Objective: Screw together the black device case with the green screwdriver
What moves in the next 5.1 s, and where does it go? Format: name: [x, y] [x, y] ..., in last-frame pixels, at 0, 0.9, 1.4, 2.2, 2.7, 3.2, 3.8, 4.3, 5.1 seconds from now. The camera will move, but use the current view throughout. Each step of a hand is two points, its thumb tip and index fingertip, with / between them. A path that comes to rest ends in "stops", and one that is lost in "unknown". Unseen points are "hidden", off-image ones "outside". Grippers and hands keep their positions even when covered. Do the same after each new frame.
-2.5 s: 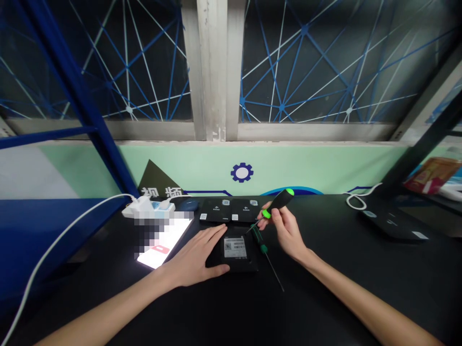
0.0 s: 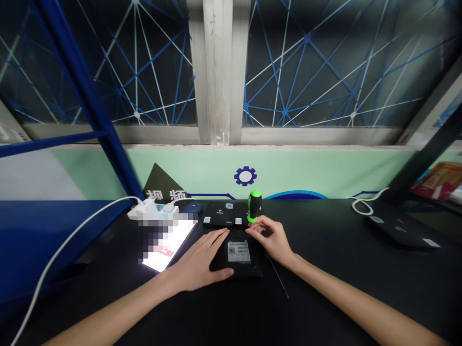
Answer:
lime green and black screwdriver: [253, 213] [256, 213] [257, 212] [254, 215] [254, 214] [257, 213] [257, 212] [258, 214] [274, 210]
right hand: [248, 230]/[250, 230] [249, 228]/[252, 229] [250, 228]/[249, 229] [248, 230]/[250, 230] [247, 232]/[250, 233] [251, 229]/[250, 231] [250, 229]/[252, 231] [250, 230]/[252, 230] [260, 222]/[256, 226]

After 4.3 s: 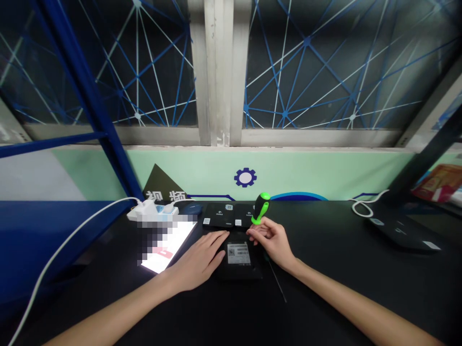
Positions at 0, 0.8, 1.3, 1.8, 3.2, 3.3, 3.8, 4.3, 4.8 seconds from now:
black device case with white label: [238, 256] [238, 256] [238, 256] [238, 256] [237, 263] [236, 269] [232, 268] [233, 266] [235, 265]
lime green and black screwdriver: [258, 215] [274, 211] [284, 235] [282, 233] [282, 233] [282, 232] [283, 229] [285, 225] [269, 217]
left hand: [225, 253]/[232, 233] [222, 249]/[232, 233] [222, 248]/[232, 234] [228, 258]/[231, 233] [227, 259]/[228, 234] [226, 258]/[225, 239] [221, 261]/[228, 256] [223, 250]/[223, 240] [225, 251]/[225, 242]
right hand: [249, 231]/[252, 231] [260, 224]/[256, 228] [266, 222]/[261, 236] [262, 220]/[262, 233] [262, 224]/[265, 239] [263, 222]/[266, 238] [265, 218]/[270, 236] [267, 216]/[275, 235] [248, 214]/[257, 235]

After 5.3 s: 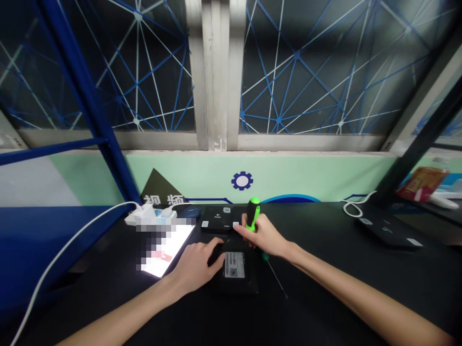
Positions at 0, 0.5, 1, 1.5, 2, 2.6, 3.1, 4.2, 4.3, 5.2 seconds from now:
right hand: [235, 230]/[246, 235] [245, 238]/[246, 243] [244, 239]/[246, 239] [248, 235]/[244, 238] [246, 236]/[250, 237] [246, 235]/[248, 237] [245, 238]/[249, 237] [248, 234]/[241, 232] [246, 235]/[244, 235] [250, 229]/[250, 233]

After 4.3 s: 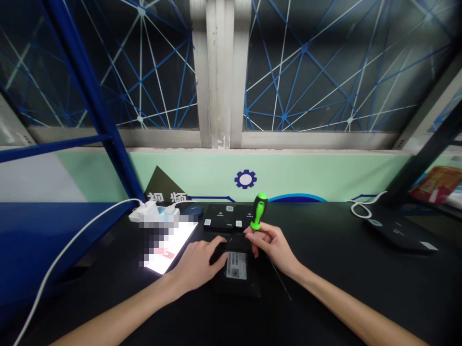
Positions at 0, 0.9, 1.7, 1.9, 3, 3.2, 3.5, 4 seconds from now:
lime green and black screwdriver: [256, 220] [263, 219] [274, 239] [275, 238] [290, 229] [288, 230] [270, 221] [253, 221]
left hand: [226, 252]/[226, 245] [226, 252]/[226, 245] [226, 253]/[231, 241] [226, 252]/[231, 240] [229, 261]/[222, 249] [229, 259]/[222, 248] [228, 254]/[221, 245] [227, 253]/[211, 263]
right hand: [249, 235]/[247, 235] [254, 229]/[254, 233] [256, 230]/[253, 247] [258, 227]/[256, 246] [273, 215]/[280, 245] [270, 216]/[278, 246] [248, 215]/[268, 242] [233, 218]/[254, 235]

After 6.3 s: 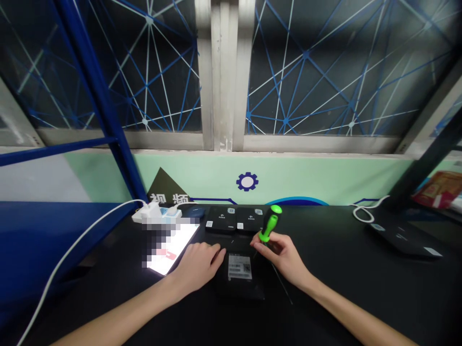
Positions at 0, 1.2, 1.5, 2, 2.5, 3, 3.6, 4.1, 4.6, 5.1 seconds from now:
lime green and black screwdriver: [266, 231] [266, 231] [257, 226] [262, 230] [262, 228] [289, 245] [278, 251] [275, 254] [278, 246] [278, 244]
left hand: [223, 249]/[214, 262] [224, 249]/[214, 263] [223, 249]/[213, 263] [224, 249]/[213, 262] [224, 249]/[213, 261] [230, 260]/[228, 243] [230, 259]/[234, 243] stops
right hand: [255, 244]/[253, 247] [253, 248]/[264, 248] [256, 243]/[247, 242] [255, 245]/[253, 248] [255, 244]/[254, 244] [263, 233]/[261, 240] [254, 243]/[250, 253] [251, 249]/[249, 254] [256, 238]/[252, 248] [257, 238]/[253, 249]

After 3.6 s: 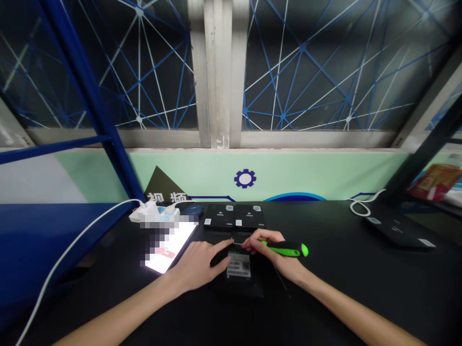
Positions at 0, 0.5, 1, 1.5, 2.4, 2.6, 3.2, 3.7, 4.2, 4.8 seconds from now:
black device case with white label: [238, 267] [239, 268] [239, 268] [239, 268] [238, 273] [235, 281] [232, 275] stops
lime green and black screwdriver: [276, 247] [274, 249] [277, 242] [277, 240] [294, 227] [294, 226] [281, 245] [280, 244] [279, 245] [278, 250]
dark green screwdriver: [274, 268] [274, 268] [274, 268] [274, 268] [274, 268] [274, 268] [274, 268] [274, 268] [274, 268] [269, 256]
left hand: [229, 256]/[232, 240] [229, 256]/[231, 238] [230, 256]/[231, 240] [229, 256]/[231, 240] [227, 262]/[215, 259] [226, 258]/[223, 254] [225, 256]/[212, 266] [233, 268]/[236, 242] [233, 271]/[238, 245] [233, 271]/[238, 246]
right hand: [252, 240]/[249, 249] [249, 245]/[248, 251] [254, 235]/[250, 245] [255, 235]/[252, 245] [285, 208]/[279, 222] [285, 206]/[280, 215] [271, 230]/[278, 234] [269, 232]/[279, 238] [268, 232]/[281, 240] [259, 236]/[271, 241]

